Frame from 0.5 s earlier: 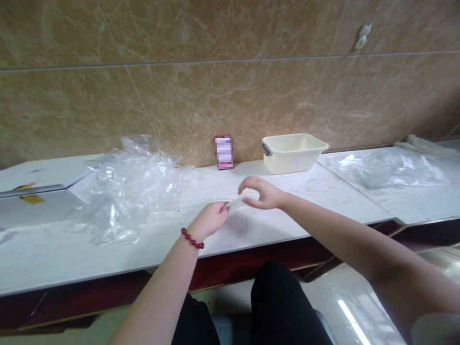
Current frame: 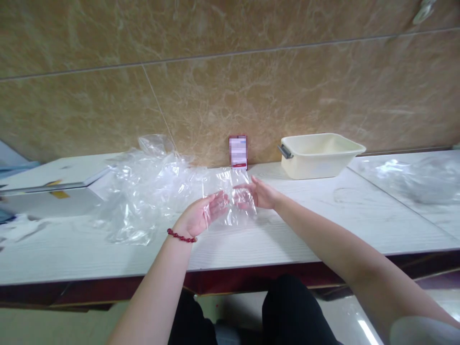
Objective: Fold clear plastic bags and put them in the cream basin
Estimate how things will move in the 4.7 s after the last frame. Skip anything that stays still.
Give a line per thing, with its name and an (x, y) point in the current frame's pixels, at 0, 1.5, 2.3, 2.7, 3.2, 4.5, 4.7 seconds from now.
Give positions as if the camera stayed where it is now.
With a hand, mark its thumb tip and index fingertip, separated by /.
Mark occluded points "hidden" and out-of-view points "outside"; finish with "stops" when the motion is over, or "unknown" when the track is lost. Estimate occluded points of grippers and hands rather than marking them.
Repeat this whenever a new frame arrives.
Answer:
clear plastic bag: (230, 196) (233, 205) (237, 208) (237, 208) (237, 203) stops
left hand: (215, 198)/(222, 193) (220, 206)/(222, 194) (211, 199)/(221, 204) (223, 206)/(222, 194) (224, 205)/(222, 198) (228, 212)/(224, 197) (228, 213)/(224, 196)
right hand: (250, 177)/(236, 189) (243, 195)/(241, 194) (246, 195)/(249, 197) (247, 197)/(250, 197) (247, 190)/(253, 187) (242, 201)/(243, 201) (243, 196)/(245, 198)

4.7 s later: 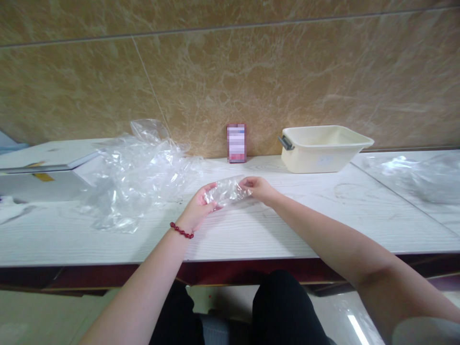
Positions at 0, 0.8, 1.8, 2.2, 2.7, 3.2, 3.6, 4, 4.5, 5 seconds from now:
clear plastic bag: (227, 193) (232, 194) (232, 199) (225, 204) (224, 203) (231, 202) (227, 183) (239, 187) (236, 196) (223, 188)
left hand: (220, 204)/(217, 186) (217, 197)/(219, 191) (215, 200)/(218, 194) (217, 204)/(222, 194) (219, 205)/(219, 194) (221, 208)/(217, 192) (217, 194)/(216, 172) (250, 211)/(260, 206) (223, 187)/(217, 173) (215, 188)/(209, 172)
right hand: (238, 187)/(239, 190) (243, 190)/(239, 174) (248, 180)/(245, 186) (226, 203)/(220, 193) (225, 208)/(225, 194) (238, 197)/(244, 185) (243, 174)/(235, 181) (246, 185)/(242, 184) (239, 193)/(229, 188) (235, 191)/(226, 192)

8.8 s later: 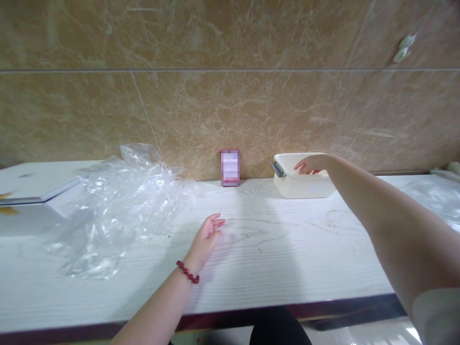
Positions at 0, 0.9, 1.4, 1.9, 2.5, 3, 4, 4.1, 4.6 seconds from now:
clear plastic bag: hidden hidden hidden hidden (158, 205) (157, 198) (159, 194) (174, 199) (217, 226)
left hand: (221, 231)/(220, 216) (220, 233)/(221, 219) (155, 219)/(157, 206) (158, 217)/(157, 207) (160, 214)/(161, 216) (158, 208)/(157, 208) (154, 194)/(147, 184) (171, 195)/(166, 184) (221, 219)/(219, 208)
right hand: (300, 166)/(301, 166) (226, 216)/(222, 216) (229, 213)/(227, 212) (227, 214)/(225, 213) (228, 214)/(226, 213) (227, 214)/(226, 214) (223, 216)/(221, 214) (223, 217)/(220, 211) (227, 214)/(225, 214)

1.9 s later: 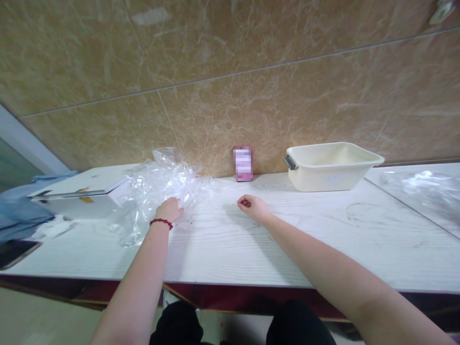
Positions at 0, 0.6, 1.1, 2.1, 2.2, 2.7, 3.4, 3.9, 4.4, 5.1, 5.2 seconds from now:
clear plastic bag: hidden (182, 198) (181, 192) (181, 187) (193, 190) (229, 213) (227, 217) (222, 212) (225, 206) (240, 223) (238, 220)
left hand: (183, 208)/(181, 200) (184, 206)/(185, 208) (182, 200)/(181, 201) (177, 186)/(172, 178) (190, 186)/(186, 178) (231, 207)/(231, 198) (218, 195)/(218, 201) (211, 191)/(214, 198) (213, 193)/(216, 197) (233, 196)/(231, 194) (230, 195)/(227, 194)
right hand: (240, 205)/(238, 205) (240, 205)/(239, 205) (240, 205)/(239, 205) (235, 206)/(234, 205) (234, 207)/(232, 201) (238, 204)/(236, 203) (244, 192)/(243, 196) (240, 200)/(243, 187) (241, 193)/(241, 195) (243, 190)/(241, 189) (251, 188)/(251, 186)

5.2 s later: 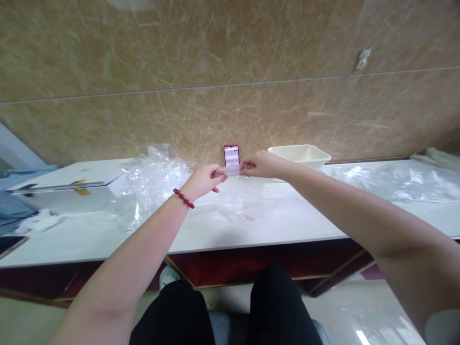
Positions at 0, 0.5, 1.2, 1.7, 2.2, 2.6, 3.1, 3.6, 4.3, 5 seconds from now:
clear plastic bag: (234, 196) (239, 190) (233, 178) (238, 183) (245, 200) (244, 200) (239, 203) (237, 205) (235, 208) (235, 209)
left hand: (228, 179)/(225, 179) (218, 190)/(218, 187) (227, 154)/(227, 155) (227, 174)/(228, 171) (234, 220)/(237, 218) (240, 211)/(242, 206) (246, 215)/(243, 202) (241, 216)/(237, 199) (214, 202)/(208, 196) (215, 197)/(217, 199)
right hand: (243, 174)/(242, 174) (249, 161)/(254, 164) (245, 150)/(244, 151) (252, 169)/(249, 169) unknown

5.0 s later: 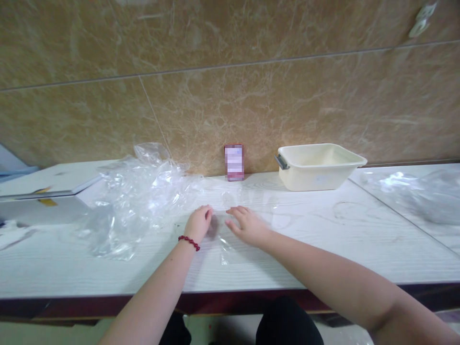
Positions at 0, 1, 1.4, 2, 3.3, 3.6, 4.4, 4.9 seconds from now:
clear plastic bag: (236, 227) (238, 228) (238, 228) (239, 228) (239, 229) (239, 230) (239, 227) (248, 224)
left hand: (211, 211)/(214, 211) (228, 217)/(224, 204) (218, 218)/(220, 212) (223, 227)/(227, 218) (223, 227)/(227, 217) (224, 227)/(227, 217) (222, 229)/(224, 213) (219, 218)/(219, 205)
right hand: (227, 224)/(226, 213) (236, 216)/(229, 211) (242, 215)/(236, 218) (248, 219)/(242, 222) (246, 220)/(243, 222) (236, 226)/(230, 220) (250, 217)/(245, 210) (276, 197)/(278, 196)

